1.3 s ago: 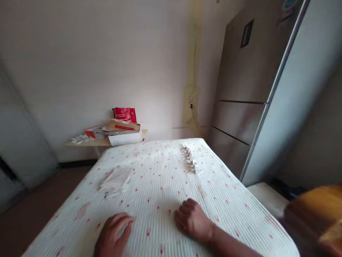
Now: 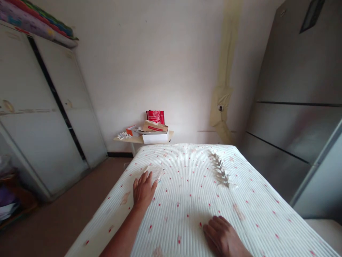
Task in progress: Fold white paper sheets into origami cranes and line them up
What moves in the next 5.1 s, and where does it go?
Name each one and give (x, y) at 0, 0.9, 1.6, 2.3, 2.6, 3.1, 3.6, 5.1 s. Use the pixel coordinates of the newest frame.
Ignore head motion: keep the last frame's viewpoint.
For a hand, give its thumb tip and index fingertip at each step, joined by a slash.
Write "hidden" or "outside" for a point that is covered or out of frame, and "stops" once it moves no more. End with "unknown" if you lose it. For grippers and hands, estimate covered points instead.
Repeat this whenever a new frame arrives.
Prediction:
white printed paper sheet: (151, 174) (151, 172) (151, 174) (151, 174) (149, 172) (158, 173) (186, 207) (192, 214)
left hand: (155, 181)/(151, 174) (155, 179)/(155, 181) (153, 179)/(154, 182) (150, 178)/(152, 178) (144, 176)/(145, 175) (147, 178)/(146, 175) (178, 198)/(174, 193) (186, 223)/(188, 232)
right hand: (206, 231)/(209, 240) (206, 229)/(209, 238) (207, 231)/(209, 240) (206, 230)/(210, 239) (206, 230)/(210, 240) (207, 231)/(209, 239) (206, 222)/(199, 208) (201, 228)/(198, 224)

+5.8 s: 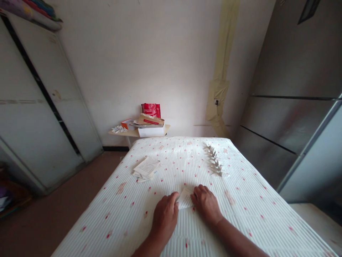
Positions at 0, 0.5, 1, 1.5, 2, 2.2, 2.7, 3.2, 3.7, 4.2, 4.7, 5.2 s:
left hand: (173, 204)/(179, 195) (173, 206)/(181, 198) (174, 206)/(181, 199) (176, 206)/(181, 200) (176, 205)/(182, 201) (176, 205)/(182, 202) (176, 202)/(182, 199) (183, 200)/(181, 196) (173, 202)/(180, 196) (168, 204)/(180, 195) (172, 200)/(180, 196) (178, 202)/(180, 196)
right hand: (194, 193)/(195, 197) (194, 193)/(195, 196) (194, 192)/(194, 195) (196, 193)/(195, 193) (189, 204)/(191, 187) (190, 204)/(192, 186) (204, 202)/(199, 187) (204, 201)/(199, 188) (208, 202)/(200, 187) (211, 197)/(202, 184) (188, 202)/(188, 188) (194, 201)/(191, 186)

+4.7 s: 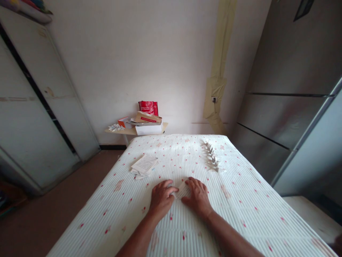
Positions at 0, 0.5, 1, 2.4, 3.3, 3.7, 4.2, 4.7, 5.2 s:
white printed paper sheet: (183, 191) (185, 190) (185, 191) (184, 189) (180, 190) (180, 192) (177, 185) stops
left hand: (170, 196)/(178, 192) (175, 198)/(178, 192) (164, 199)/(176, 190) (170, 194)/(175, 196) (164, 198)/(172, 197) (169, 199)/(172, 200) (166, 191)/(166, 196) stops
right hand: (186, 198)/(185, 184) (191, 197)/(188, 183) (203, 196)/(195, 182) (192, 199)/(191, 200) (194, 210)/(185, 188) (192, 196)/(188, 198) (185, 181)/(187, 185) (183, 181)/(186, 181) (183, 181)/(186, 181)

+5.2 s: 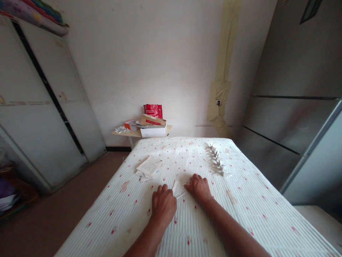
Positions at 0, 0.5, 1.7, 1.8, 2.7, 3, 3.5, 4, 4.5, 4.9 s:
left hand: (171, 195)/(171, 198) (169, 192)/(170, 192) (172, 196)/(175, 194) (172, 199)/(177, 193) (172, 198)/(176, 193) (171, 197)/(176, 196) (177, 191)/(174, 190) (165, 192)/(168, 192) (158, 193)/(163, 192) (174, 192)/(171, 184)
right hand: (187, 184)/(190, 184) (188, 185)/(192, 184) (191, 185)/(194, 184) (189, 185)/(192, 181) (197, 190)/(196, 178) (197, 183)/(192, 177) (189, 191)/(186, 192) (190, 191)/(186, 192) (190, 191)/(186, 192) (182, 191)/(186, 191)

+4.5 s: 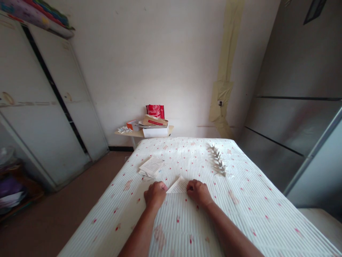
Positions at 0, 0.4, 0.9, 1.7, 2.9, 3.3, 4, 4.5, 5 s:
white printed paper sheet: (180, 186) (180, 184) (181, 186) (181, 184) (182, 184) (184, 190) (185, 191) stops
left hand: (160, 192)/(165, 191) (176, 191)/(173, 184) (166, 192)/(171, 185) (173, 193)/(173, 185) (175, 180)/(175, 178) (174, 186)/(175, 177) (179, 198)/(183, 188) (178, 199)/(183, 187) (177, 199)/(186, 191)
right hand: (192, 191)/(188, 192) (184, 190)/(188, 190) (197, 190)/(195, 190) (190, 191)/(190, 185) (189, 183)/(190, 177) (193, 186)/(192, 174) (190, 187)/(190, 180) (191, 180)/(193, 173) (195, 181)/(188, 177)

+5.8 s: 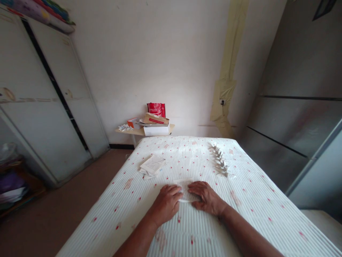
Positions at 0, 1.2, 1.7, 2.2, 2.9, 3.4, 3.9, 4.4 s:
white printed paper sheet: (185, 193) (183, 183) (184, 184) (184, 184) (185, 184) (185, 182) (185, 182) (186, 186)
left hand: (176, 203)/(186, 198) (175, 183)/(175, 175) (175, 187)/(179, 183) (175, 186)/(176, 180) (177, 182)/(178, 179) (178, 182)/(179, 180) (178, 181)/(178, 180) (176, 183)/(179, 180)
right hand: (195, 205)/(186, 192) (193, 181)/(193, 183) (194, 181)/(195, 182) (194, 181)/(192, 179) (193, 178)/(195, 180) (193, 174)/(198, 182) (193, 175)/(197, 182) (195, 180)/(197, 186)

